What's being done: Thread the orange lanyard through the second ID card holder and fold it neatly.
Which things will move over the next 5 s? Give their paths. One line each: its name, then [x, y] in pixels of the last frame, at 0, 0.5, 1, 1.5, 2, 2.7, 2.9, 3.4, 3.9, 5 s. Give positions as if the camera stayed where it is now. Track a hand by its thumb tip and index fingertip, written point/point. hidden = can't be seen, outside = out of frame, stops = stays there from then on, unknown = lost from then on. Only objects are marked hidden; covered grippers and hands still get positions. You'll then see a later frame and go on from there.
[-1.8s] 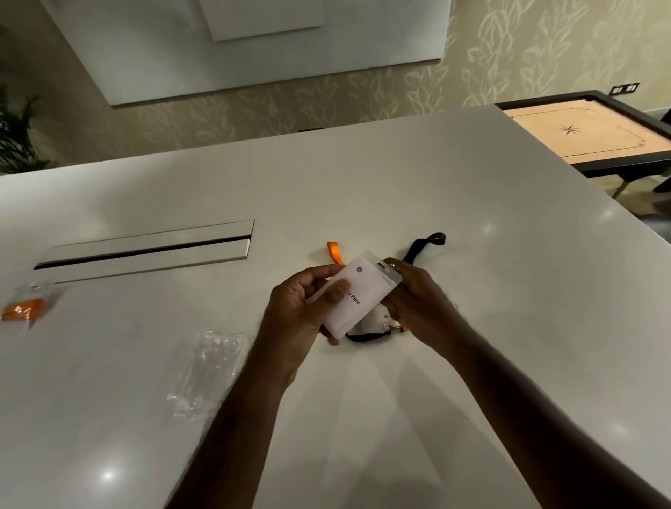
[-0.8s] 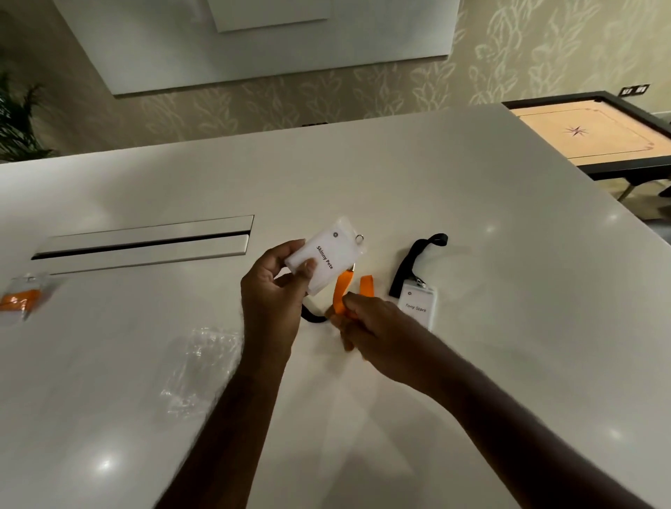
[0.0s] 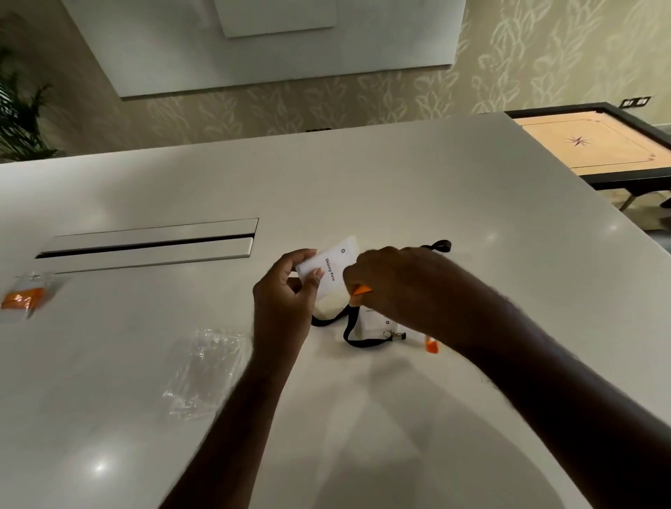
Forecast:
ID card holder with orange lanyard: [331, 269] [355, 296] [365, 306] [347, 274] [339, 265] [322, 263] [318, 259] [309, 258] [308, 269] [330, 275]
left hand: [315, 269]/[311, 252] [337, 286]/[337, 268] [342, 294]/[346, 273] [328, 269]/[324, 249] [319, 258]/[315, 242] [303, 256]/[294, 243] [301, 253]/[291, 240] [293, 254]/[284, 241] [289, 267]/[284, 254] [311, 272]/[307, 256]
right hand: [351, 295]/[357, 293] [348, 254]/[338, 260] [370, 241]/[375, 260] [354, 297]/[349, 300] [356, 284]/[363, 306] [345, 307]/[339, 316] [355, 300]/[345, 313] [354, 302]/[354, 329] [360, 277]/[341, 249] [337, 306]/[338, 284]

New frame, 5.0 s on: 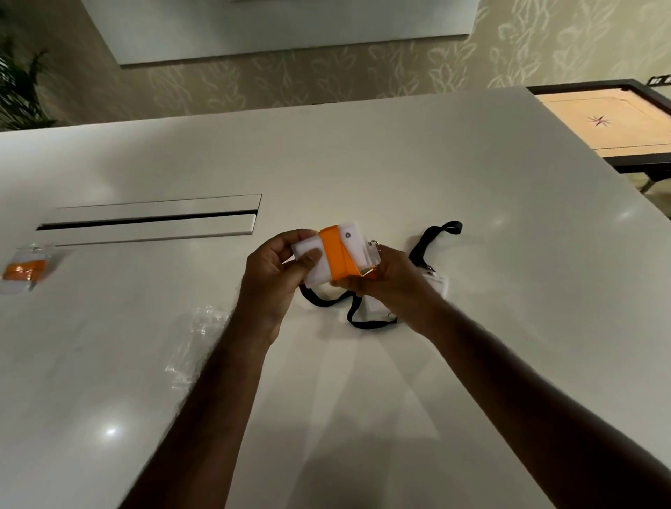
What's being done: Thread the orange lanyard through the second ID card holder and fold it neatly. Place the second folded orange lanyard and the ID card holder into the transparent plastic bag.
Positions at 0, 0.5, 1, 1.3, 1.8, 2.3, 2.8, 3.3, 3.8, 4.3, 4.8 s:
ID card holder with orange lanyard: [335, 254] [318, 247] [349, 266] [352, 270] [356, 270] [341, 290] [346, 314] [349, 321] [363, 312] [391, 315] [391, 323]
transparent plastic bag: [197, 347] [197, 347] [197, 347] [197, 347] [197, 347] [197, 347] [198, 348] [211, 331] [243, 329] [315, 348] [314, 354]
left hand: [316, 250]/[312, 234] [299, 244]/[293, 229] [329, 256]/[324, 240] [333, 260]/[331, 245] [336, 263]/[336, 248] [323, 287]/[317, 270] [245, 338]/[223, 318] [226, 330]/[229, 324] [271, 317]/[277, 308] [324, 363]/[334, 350] [348, 358]/[319, 359]
right hand: [341, 286]/[344, 264] [346, 289]/[367, 247] [359, 243]/[351, 228] [355, 242]/[350, 226] [354, 264]/[352, 249] [342, 282]/[346, 285] [344, 303]/[357, 314] [349, 312]/[359, 320] [365, 304]/[363, 300] [393, 305]/[405, 323] [391, 315]/[401, 328]

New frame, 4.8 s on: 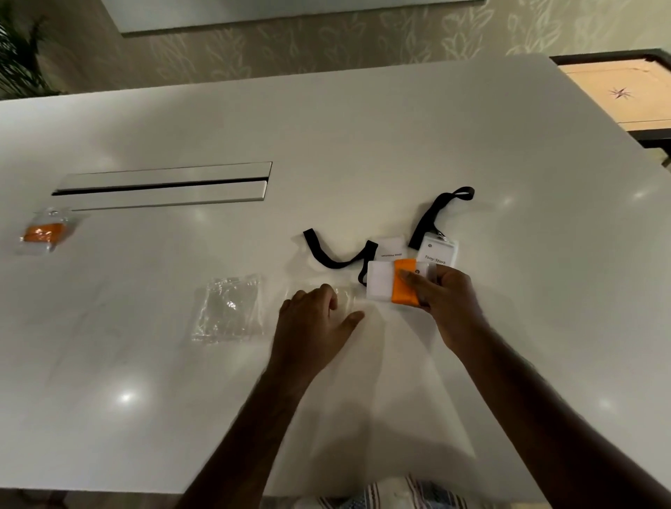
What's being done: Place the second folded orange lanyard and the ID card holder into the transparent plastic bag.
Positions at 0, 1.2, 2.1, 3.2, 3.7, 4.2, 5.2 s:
ID card holder with orange lanyard: [402, 282] [400, 300] [399, 299] [398, 301] [368, 332] [362, 327] [358, 314]
transparent plastic bag: [330, 302] [316, 301] [325, 305] [329, 304] [327, 299] [328, 278] [326, 259]
left hand: [360, 313]/[332, 314] [332, 317]/[328, 318] [338, 311]/[342, 316] [340, 313]/[334, 316] [337, 305]/[330, 301] [332, 286]/[328, 289] [323, 279]/[322, 276]
right hand: [402, 275]/[412, 287] [399, 290]/[416, 305] [399, 287]/[415, 304] [396, 292]/[405, 303] [360, 331]/[346, 296] [354, 323]/[344, 281] [350, 308]/[338, 267]

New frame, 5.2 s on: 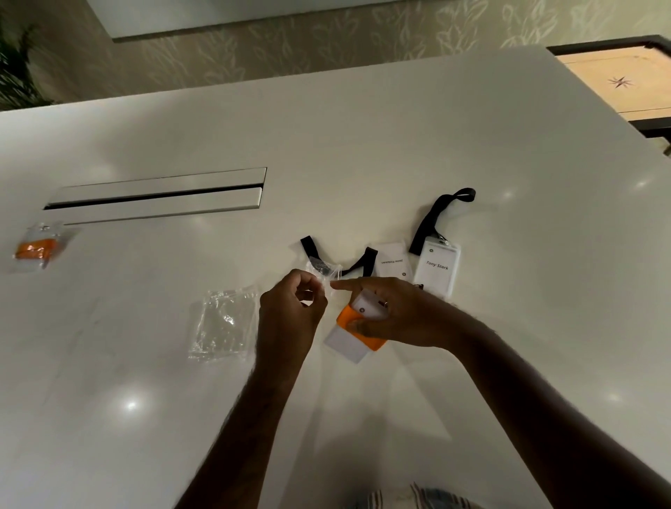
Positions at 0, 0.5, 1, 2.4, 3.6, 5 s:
ID card holder with orange lanyard: [359, 327] [357, 303] [355, 281] [349, 266] [350, 291] [350, 285]
transparent plastic bag: [323, 273] [317, 269] [308, 269] [325, 258] [347, 285] [350, 282]
left hand: [322, 291]/[321, 289] [317, 285]/[314, 284] [331, 284]/[326, 287] [350, 285]/[345, 283] [343, 282]/[343, 272] [321, 255]/[327, 249]
right hand: [350, 322]/[336, 279] [351, 287]/[355, 283] [359, 265]/[370, 272] [361, 263]/[354, 271] [343, 286]/[346, 283] [385, 264]/[382, 258]

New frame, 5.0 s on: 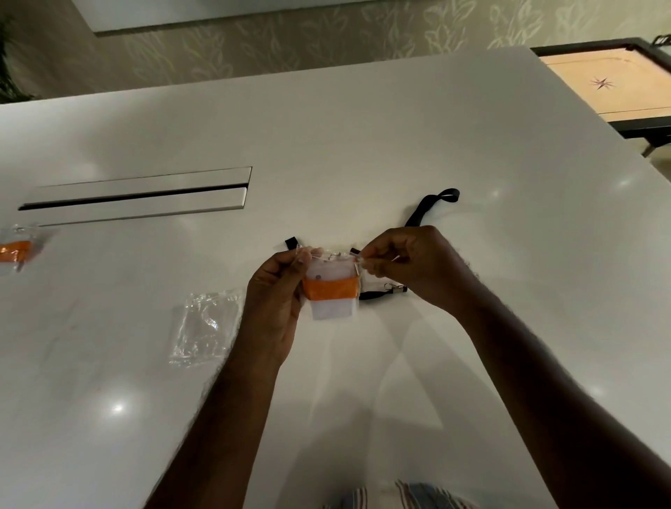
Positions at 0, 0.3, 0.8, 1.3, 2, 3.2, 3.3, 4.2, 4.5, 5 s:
ID card holder with orange lanyard: [332, 288] [339, 286] [352, 293] [344, 306] [344, 307] [220, 291] [191, 288] [54, 251] [55, 248] [56, 254]
transparent plastic bag: [332, 284] [339, 283] [350, 290] [345, 301] [344, 304] [219, 289] [190, 285] [52, 248] [54, 246] [55, 252]
left hand: [303, 258]/[309, 251] [309, 264]/[312, 259] [337, 274]/[335, 266] [332, 276]/[328, 265] [317, 275]/[322, 264] [175, 275]/[188, 265] [147, 273]/[157, 263] [16, 233]/[13, 229] [19, 229]/[16, 227] [8, 244]/[13, 234]
right hand: [367, 267]/[364, 261] [368, 261]/[366, 258] [363, 267]/[363, 254] [364, 267]/[373, 254] [359, 266]/[356, 273] [215, 272]/[224, 258] [178, 268]/[194, 254] [40, 248]/[58, 233] [51, 243]/[64, 232] [59, 250]/[69, 243]

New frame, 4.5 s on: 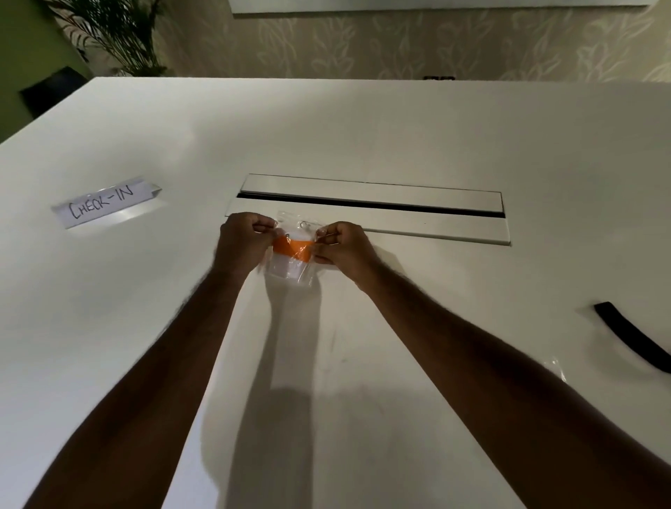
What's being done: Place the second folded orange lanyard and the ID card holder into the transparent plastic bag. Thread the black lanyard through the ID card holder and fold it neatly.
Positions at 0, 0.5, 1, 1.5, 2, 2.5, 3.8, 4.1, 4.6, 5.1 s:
left hand: [282, 230]/[274, 225] [262, 242]/[267, 232] [299, 251]/[296, 242] [396, 291]/[389, 269] [572, 328]/[553, 282] outside outside outside outside outside
right hand: [311, 251]/[320, 240] [305, 257]/[313, 250] [322, 253]/[337, 233] [427, 289]/[441, 262] [636, 346]/[615, 289] outside outside outside outside outside

